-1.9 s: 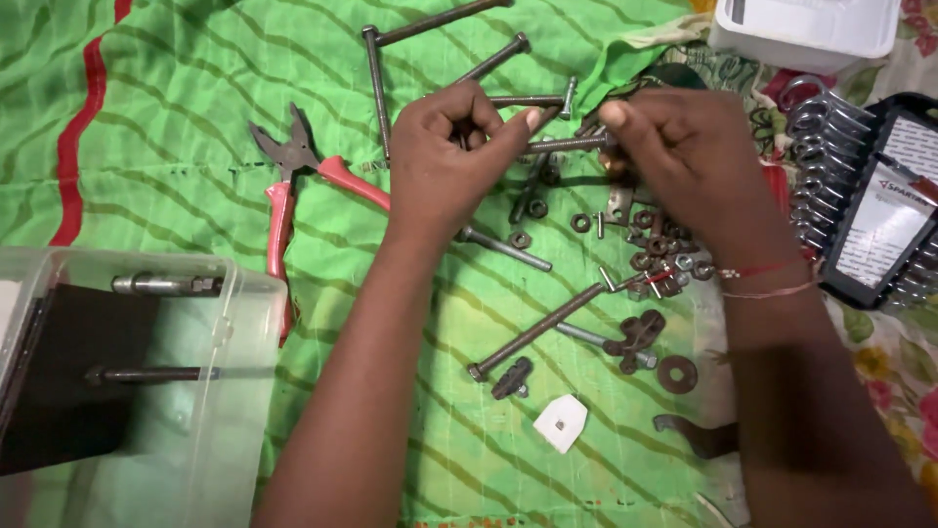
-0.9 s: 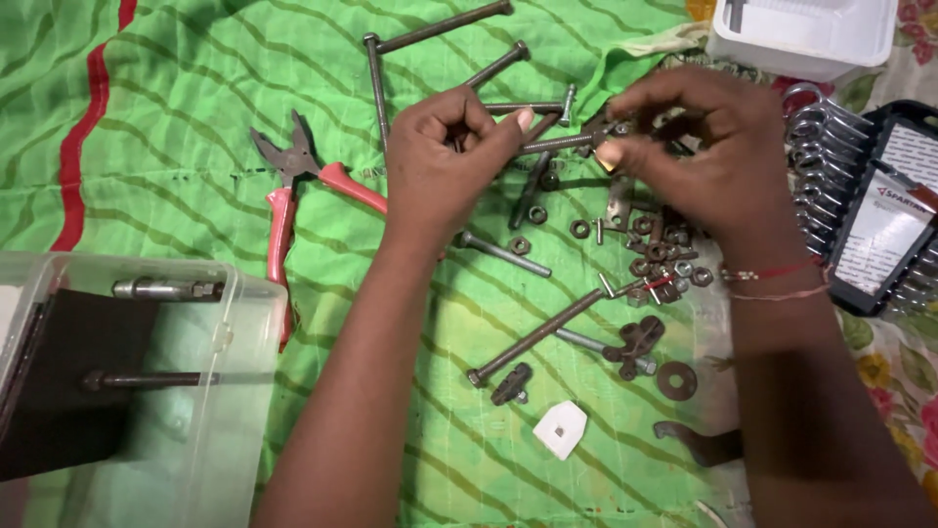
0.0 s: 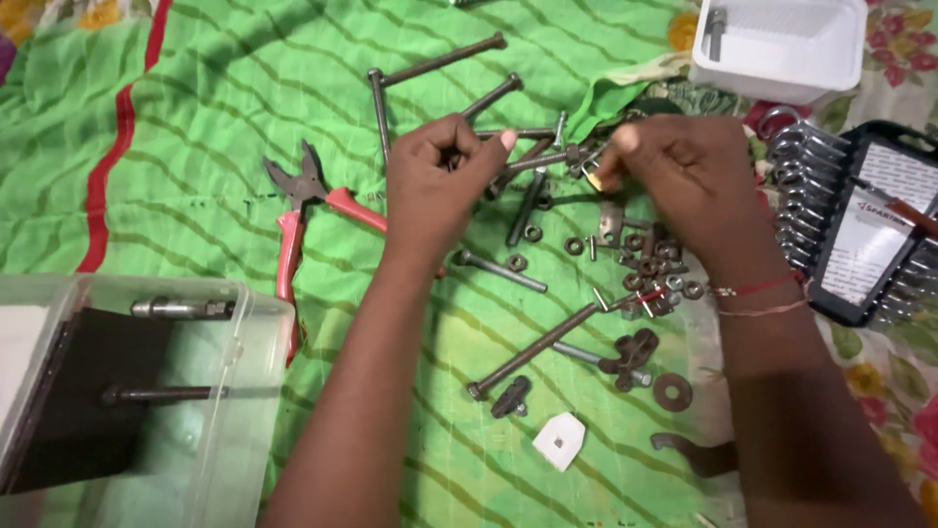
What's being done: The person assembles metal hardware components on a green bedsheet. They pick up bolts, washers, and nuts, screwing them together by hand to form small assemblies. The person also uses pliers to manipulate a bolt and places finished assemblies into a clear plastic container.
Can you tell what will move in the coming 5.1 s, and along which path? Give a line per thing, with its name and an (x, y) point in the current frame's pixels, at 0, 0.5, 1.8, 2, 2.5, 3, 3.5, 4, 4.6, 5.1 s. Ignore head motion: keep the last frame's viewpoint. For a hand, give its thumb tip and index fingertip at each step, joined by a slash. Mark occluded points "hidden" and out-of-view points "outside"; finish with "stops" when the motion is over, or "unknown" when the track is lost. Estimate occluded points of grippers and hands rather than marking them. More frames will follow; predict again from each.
long bolt with washers and nut: (528, 164) (535, 168) (534, 170) (539, 168) (529, 165) (528, 166) (531, 181) (530, 181) (532, 188) (539, 191)
right hand: (610, 144)/(599, 166) (573, 167)/(584, 156) (571, 181)/(586, 156) (578, 143)/(598, 133) (579, 183)/(587, 141) (566, 179)/(581, 151) (563, 189)/(582, 181) (562, 191)/(566, 180) (560, 189)/(577, 203) (548, 224)/(578, 203)

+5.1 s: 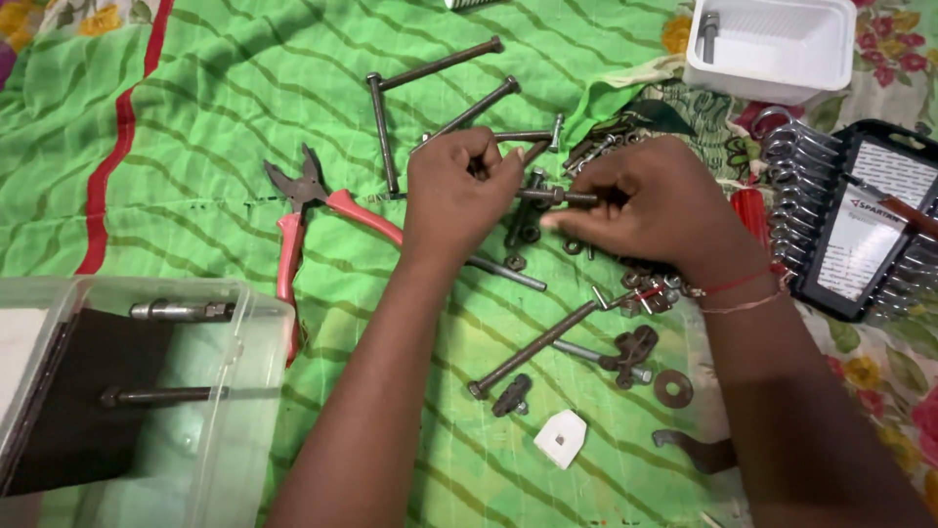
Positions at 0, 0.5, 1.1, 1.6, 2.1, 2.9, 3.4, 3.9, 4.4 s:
long bolt with washers and nut: (539, 195) (536, 199) (556, 176) (578, 146) (593, 145) (589, 148) (584, 153) stops
left hand: (516, 156)/(487, 183) (519, 159)/(491, 185) (535, 142)/(514, 176) (571, 176)/(565, 137) (575, 181)/(578, 144) (573, 182)/(578, 154) stops
right hand: (548, 225)/(577, 205) (560, 199)/(589, 212) (583, 184)/(567, 169) (584, 142)/(595, 105) (572, 156)/(600, 31) (585, 154)/(645, 11) (565, 166)/(619, 27) (586, 155)/(624, 77) (579, 162)/(598, 84)

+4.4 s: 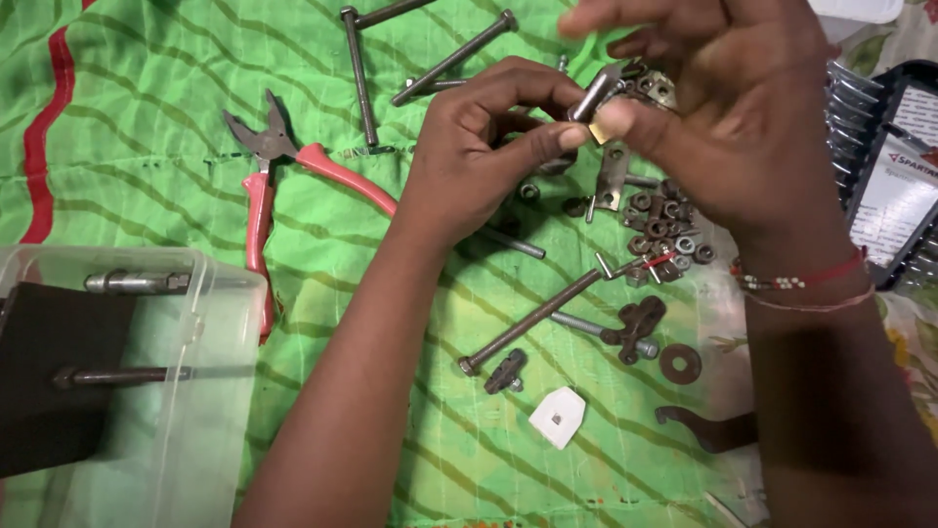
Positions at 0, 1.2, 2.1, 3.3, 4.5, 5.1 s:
long bolt with washers and nut: (586, 104) (579, 115) (617, 75) (566, 90) (586, 76) (585, 88)
left hand: (576, 135)/(578, 107) (566, 149)/(556, 111) (532, 75)/outside (571, 127)/(561, 92) (577, 126)/(567, 95) (585, 123)/(574, 89)
right hand: (586, 108)/(613, 8) (568, 150)/(579, 16) (634, 72)/(637, 60) (569, 80)/(590, 44) (570, 75)/(593, 53) (601, 69)/(637, 21)

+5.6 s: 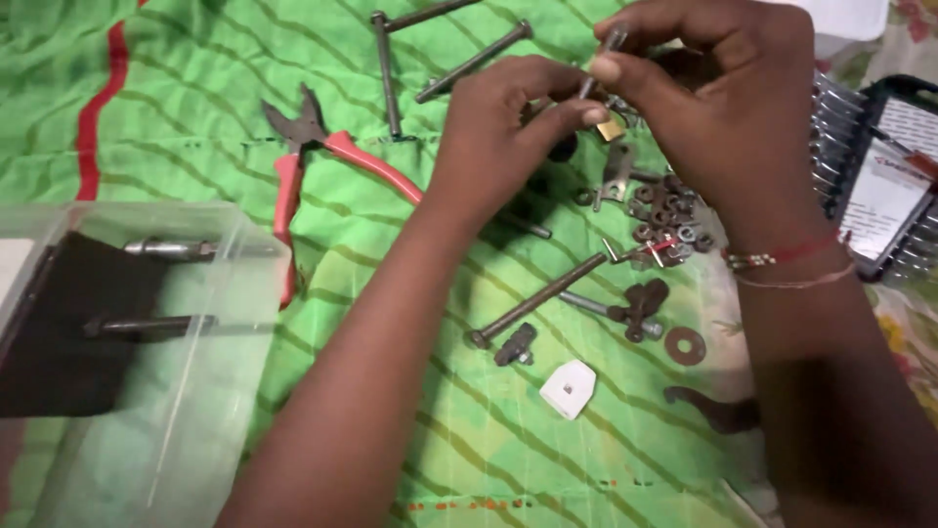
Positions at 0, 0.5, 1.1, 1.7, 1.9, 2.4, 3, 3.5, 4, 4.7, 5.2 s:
long bolt with washers and nut: (591, 84) (588, 103) (590, 104) (594, 83) (587, 96) (589, 106) (586, 104) (582, 109) (595, 100) (595, 111) (595, 135)
left hand: (595, 114)/(580, 88) (597, 138)/(582, 98) (590, 147)/(575, 115) (583, 133)/(572, 112) (587, 140)/(577, 106) (581, 151)/(567, 113) (584, 147)/(571, 112) (582, 150)/(567, 116) (586, 156)/(572, 125) (585, 153)/(581, 116) (593, 167)/(586, 135)
right hand: (595, 47)/(605, 24) (594, 76)/(581, 40) (598, 92)/(593, 7) (571, 106)/(587, 49) (578, 95)/(585, 53) (583, 99)/(577, 67) (594, 88)/(587, 37) (590, 98)/(571, 40) (587, 102)/(592, 35) (614, 95)/(605, 7) (591, 107)/(606, 74)

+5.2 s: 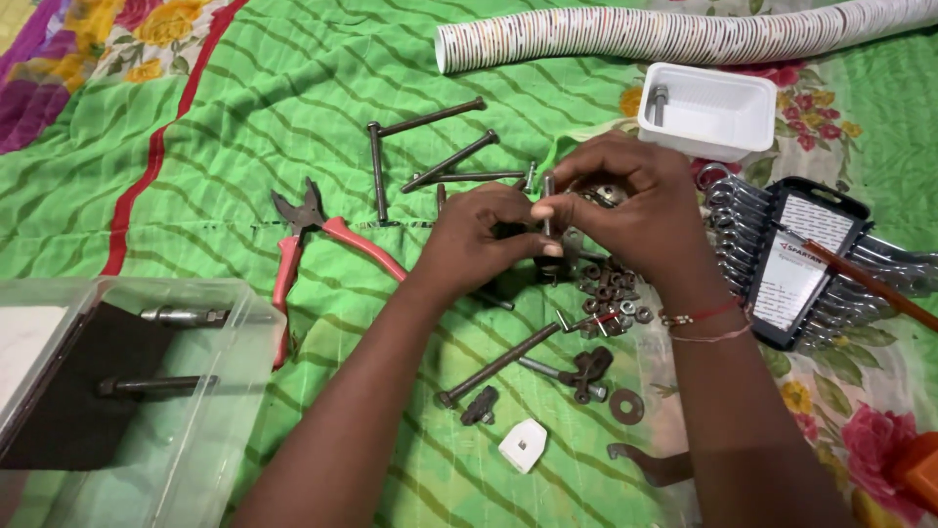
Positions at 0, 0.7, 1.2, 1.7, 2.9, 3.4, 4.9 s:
long bolt with washers and nut: (550, 223) (572, 212) (572, 208) (551, 212) (551, 231) (519, 182) (519, 178)
left hand: (551, 247)/(544, 221) (578, 242)/(561, 215) (571, 246)/(567, 209) (558, 237)/(562, 215) (560, 239)/(535, 193) (526, 203)/(476, 152) (521, 200)/(470, 149)
right hand: (543, 203)/(553, 179) (561, 203)/(563, 163) (582, 201)/(547, 151) (552, 211)/(564, 157) (608, 233)/(587, 214) (536, 240)/(521, 212) (528, 231)/(544, 143)

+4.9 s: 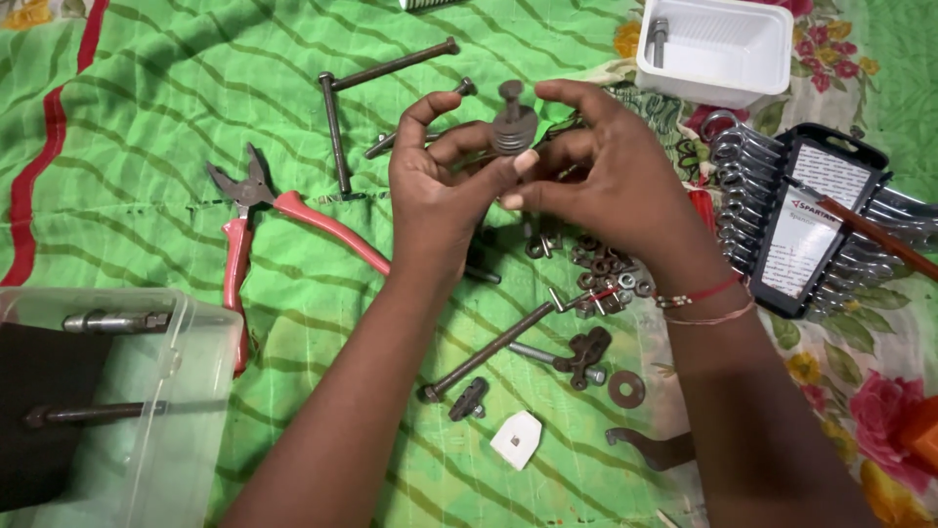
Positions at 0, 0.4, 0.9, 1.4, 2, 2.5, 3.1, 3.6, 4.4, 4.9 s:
long bolt with washers and nut: (514, 135) (508, 142) (506, 143) (508, 145) (504, 143) (512, 145) (506, 149) (509, 128) (532, 145) (552, 168)
left hand: (518, 162)/(457, 100) (521, 172)/(464, 100) (521, 165)/(467, 106) (525, 167)/(469, 109) (516, 166)/(468, 112) (524, 172)/(477, 114) (525, 170)/(474, 110) (514, 161)/(473, 119) (537, 163)/(499, 133) (565, 190)/(513, 127)
right hand: (526, 197)/(542, 91) (523, 192)/(548, 72) (540, 179)/(548, 80) (529, 201)/(548, 70) (533, 204)/(519, 107) (538, 190)/(517, 107) (538, 190)/(516, 136) (533, 176)/(509, 131) (552, 192)/(531, 170) (558, 208)/(552, 204)

